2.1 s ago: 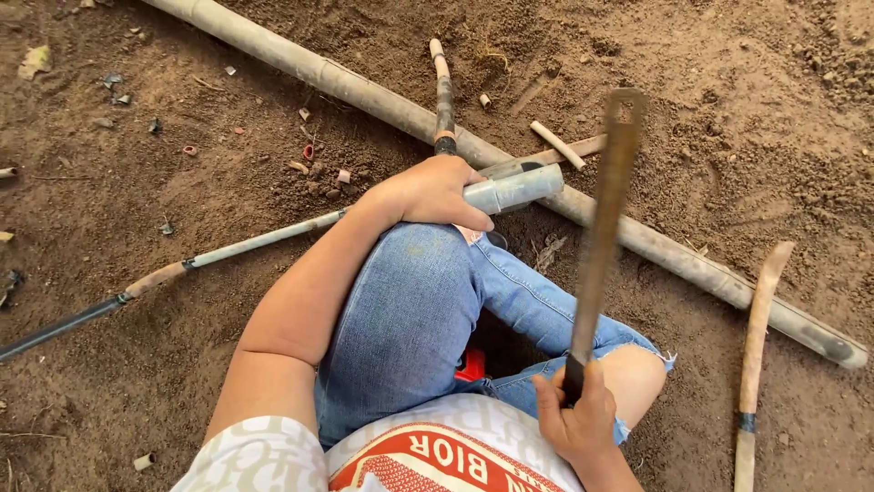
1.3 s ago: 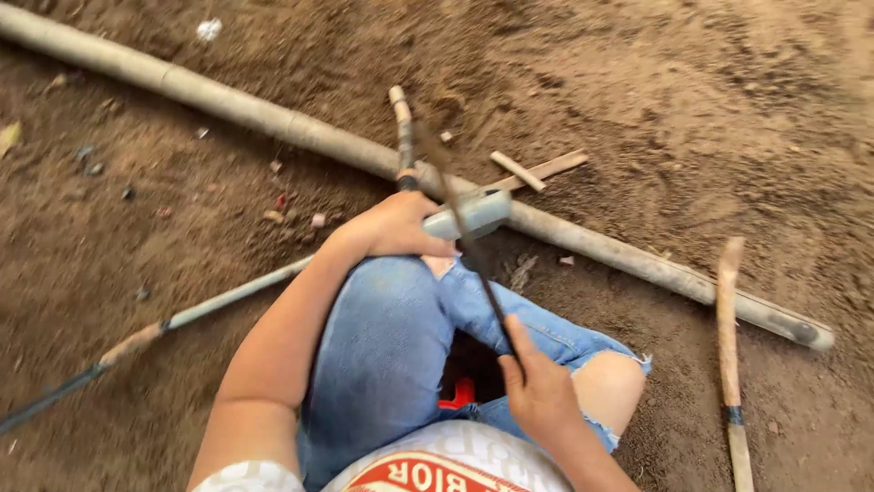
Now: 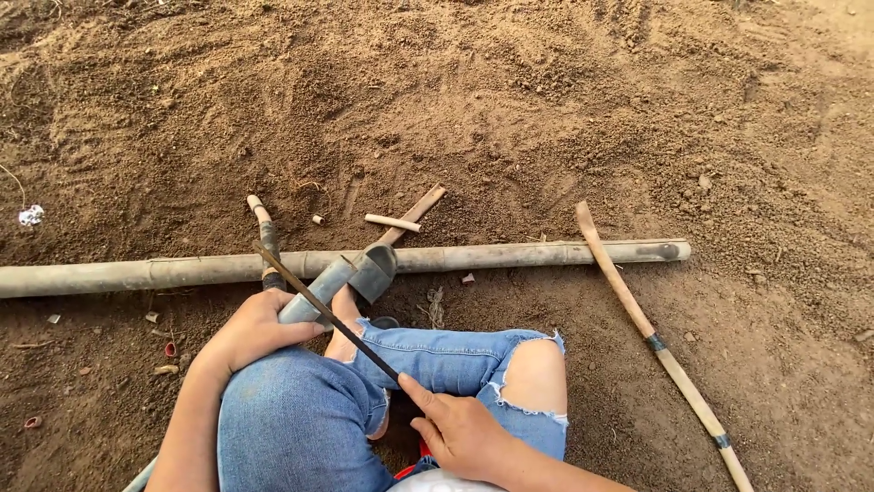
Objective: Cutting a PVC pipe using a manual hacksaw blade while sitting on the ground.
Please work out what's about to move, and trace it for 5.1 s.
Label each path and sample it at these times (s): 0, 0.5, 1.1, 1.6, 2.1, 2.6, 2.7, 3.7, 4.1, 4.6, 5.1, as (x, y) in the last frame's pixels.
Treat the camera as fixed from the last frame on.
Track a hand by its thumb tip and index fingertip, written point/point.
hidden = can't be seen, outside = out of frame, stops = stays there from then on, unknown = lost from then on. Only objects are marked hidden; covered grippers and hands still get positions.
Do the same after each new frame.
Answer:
hacksaw blade with black grip: (341, 328) (353, 332) (354, 337) (351, 336) (341, 332) (345, 333) (347, 334) (372, 345) (344, 340) (335, 334) (331, 337)
grey PVC pipe with elbow joint: (292, 310) (295, 309) (296, 308) (295, 310) (292, 311) (290, 308) (286, 307) (299, 322) (292, 320) (281, 308) (272, 312)
right hand: (418, 424)/(403, 377) (436, 419)/(420, 376) (431, 432)/(418, 378) (424, 442)/(413, 377) (411, 438)/(402, 369) (419, 440)/(408, 373) (418, 443)/(411, 375) (428, 439)/(424, 373) (389, 436)/(389, 359) (402, 449)/(401, 374) (400, 452)/(396, 376)

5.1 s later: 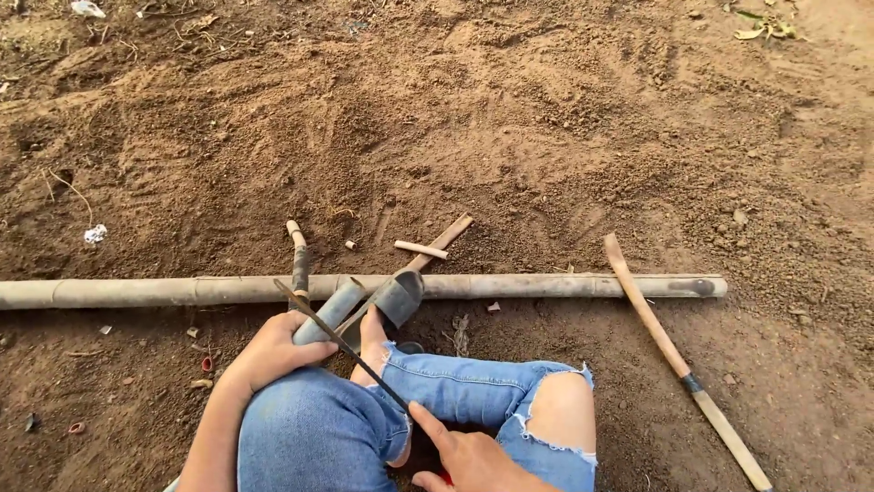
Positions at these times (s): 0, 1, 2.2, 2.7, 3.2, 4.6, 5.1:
hacksaw blade with black grip: (358, 358) (382, 356) (394, 229) (395, 234) (398, 232) (395, 245) (402, 248)
grey PVC pipe with elbow joint: (306, 332) (295, 335) (317, 355) (342, 350) (352, 353) (354, 350) (358, 349)
left hand: (328, 351)/(321, 343) (316, 351)/(317, 332) (278, 368)/(290, 346) outside/(282, 450) unknown
right hand: (420, 478)/(419, 401) (435, 470)/(444, 398) (391, 305)/(389, 299) (388, 307)/(393, 308) (393, 305)/(393, 308) (393, 312)/(385, 316) (392, 310)/(405, 320)

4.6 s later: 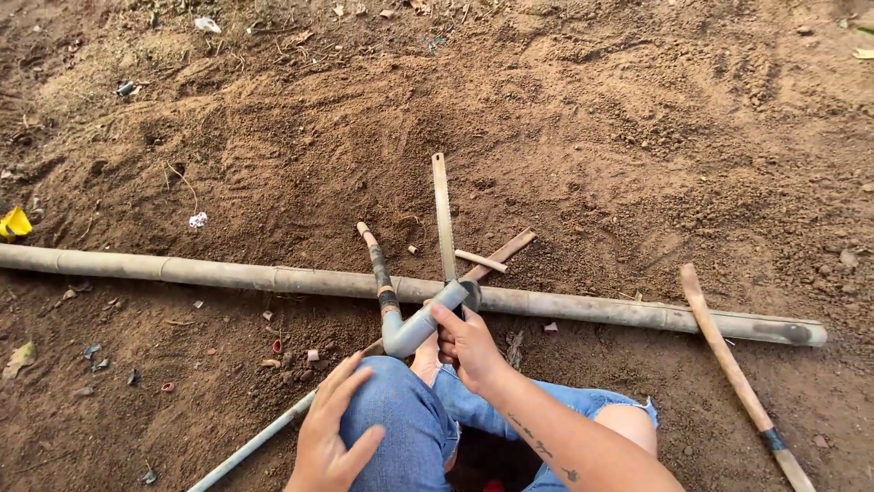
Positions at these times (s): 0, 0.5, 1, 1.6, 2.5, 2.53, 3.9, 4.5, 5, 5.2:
hacksaw blade with black grip: (447, 242) (454, 246) (447, 236) (449, 241) (524, 301) (517, 307) (460, 318) (450, 323) (459, 333) (449, 321)
grey PVC pipe with elbow joint: (399, 340) (403, 340) (403, 340) (386, 329) (383, 320) (383, 321) (410, 318) stops
right hand: (440, 308)/(431, 310) (439, 305)/(451, 316) (437, 303)/(430, 309) (443, 297)/(422, 302) (534, 388)/(520, 371) (535, 391)/(522, 374) (502, 403)/(477, 409) (502, 405)/(471, 413) (505, 397)/(471, 429) (491, 387)/(463, 420)

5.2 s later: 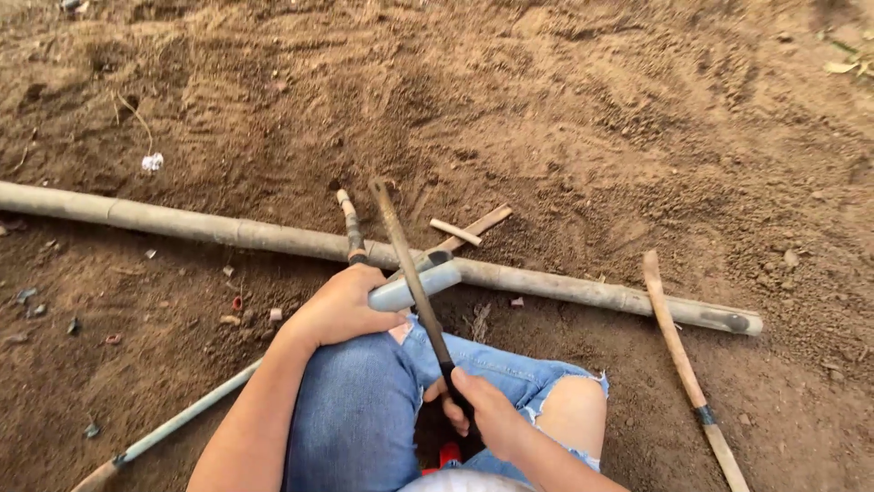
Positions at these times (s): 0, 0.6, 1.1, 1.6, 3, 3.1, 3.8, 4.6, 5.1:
hacksaw blade with black grip: (422, 301) (427, 337) (412, 291) (409, 290) (452, 333) (444, 311) (407, 281) (453, 351) (447, 337)
grey PVC pipe with elbow joint: (381, 297) (380, 299) (381, 300) (384, 308) (397, 309) (396, 306) (383, 305) (392, 306) (393, 314)
left hand: (396, 320)/(384, 303) (394, 326)/(384, 312) (396, 326)/(382, 310) (399, 331)/(379, 318) (409, 333)/(398, 306) (407, 329)/(398, 306) (398, 328)/(381, 312) (405, 333)/(395, 310) (407, 336)/(394, 314)
right hand: (461, 369)/(431, 400) (455, 380)/(441, 405) (457, 355)/(445, 392) (453, 362)/(441, 398) (485, 416)/(474, 442) (477, 398)/(465, 426) (452, 364)/(440, 398) (493, 421)/(481, 454) (481, 415)/(469, 442)

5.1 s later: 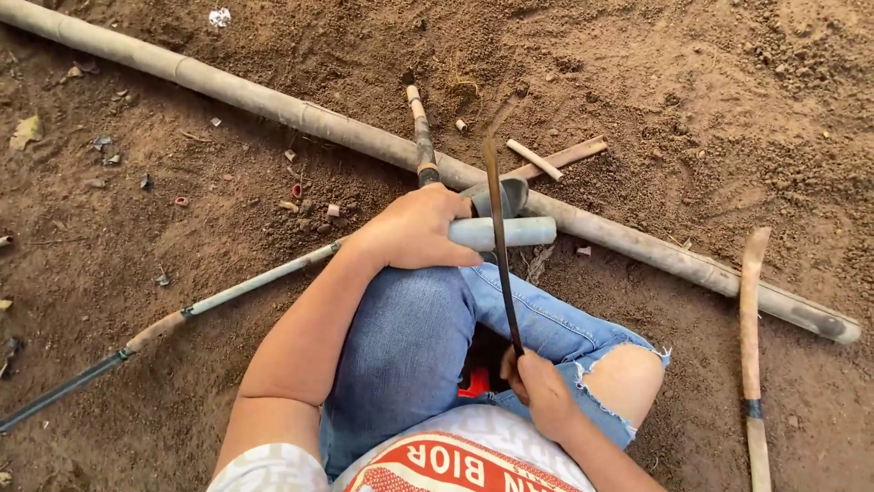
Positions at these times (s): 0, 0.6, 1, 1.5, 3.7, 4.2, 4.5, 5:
hacksaw blade with black grip: (504, 265) (493, 323) (570, 239) (506, 267) hidden hidden hidden (536, 143)
grey PVC pipe with elbow joint: (459, 232) (456, 229) (453, 226) (454, 221) (461, 186) (465, 186) (464, 184) (456, 186)
left hand: (470, 260)/(459, 231) (463, 258)/(456, 235) (464, 255)/(460, 229) (466, 243)/(462, 216) (457, 216)/(454, 196) (461, 221)/(461, 197) (462, 218)/(458, 197) (453, 223)/(452, 201)
right hand: (524, 351)/(504, 371) (519, 365)/(509, 375) (560, 356)/(530, 367) (531, 368)/(508, 390) unknown

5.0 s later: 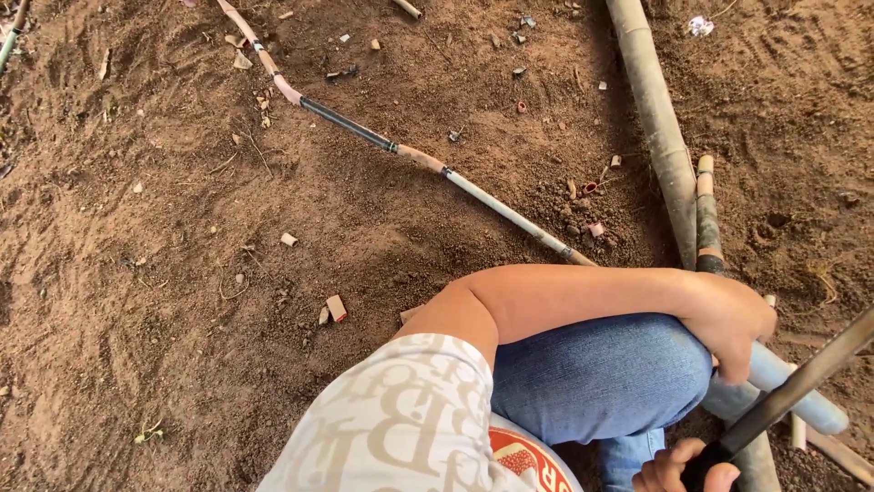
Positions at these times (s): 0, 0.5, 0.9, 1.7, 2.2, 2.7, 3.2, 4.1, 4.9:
hacksaw blade with black grip: (792, 391) (650, 394) (647, 396) (686, 341) (681, 342) (664, 362) (663, 377) (659, 374) (651, 388)
grey PVC pipe with elbow joint: (758, 362) (675, 339) (672, 321) (664, 316) (661, 313) (667, 328) (669, 337) stops
left hand: (719, 379)/(727, 361) (673, 370)/(672, 338) (656, 355)/(656, 325) (650, 351)/(648, 322) (648, 347)/(647, 317) (657, 360)/(655, 324) (663, 365)/(658, 333) (663, 364)/(663, 326) (664, 368)/(663, 328)
right hand: (567, 396)/(546, 404) (618, 455)/(582, 447) (610, 476)/(579, 484) (633, 429)/(599, 436) (632, 425)/(597, 431) (617, 444)/(583, 450) (609, 468)/(573, 465) (614, 453)/(578, 452) (618, 462)/(577, 460)

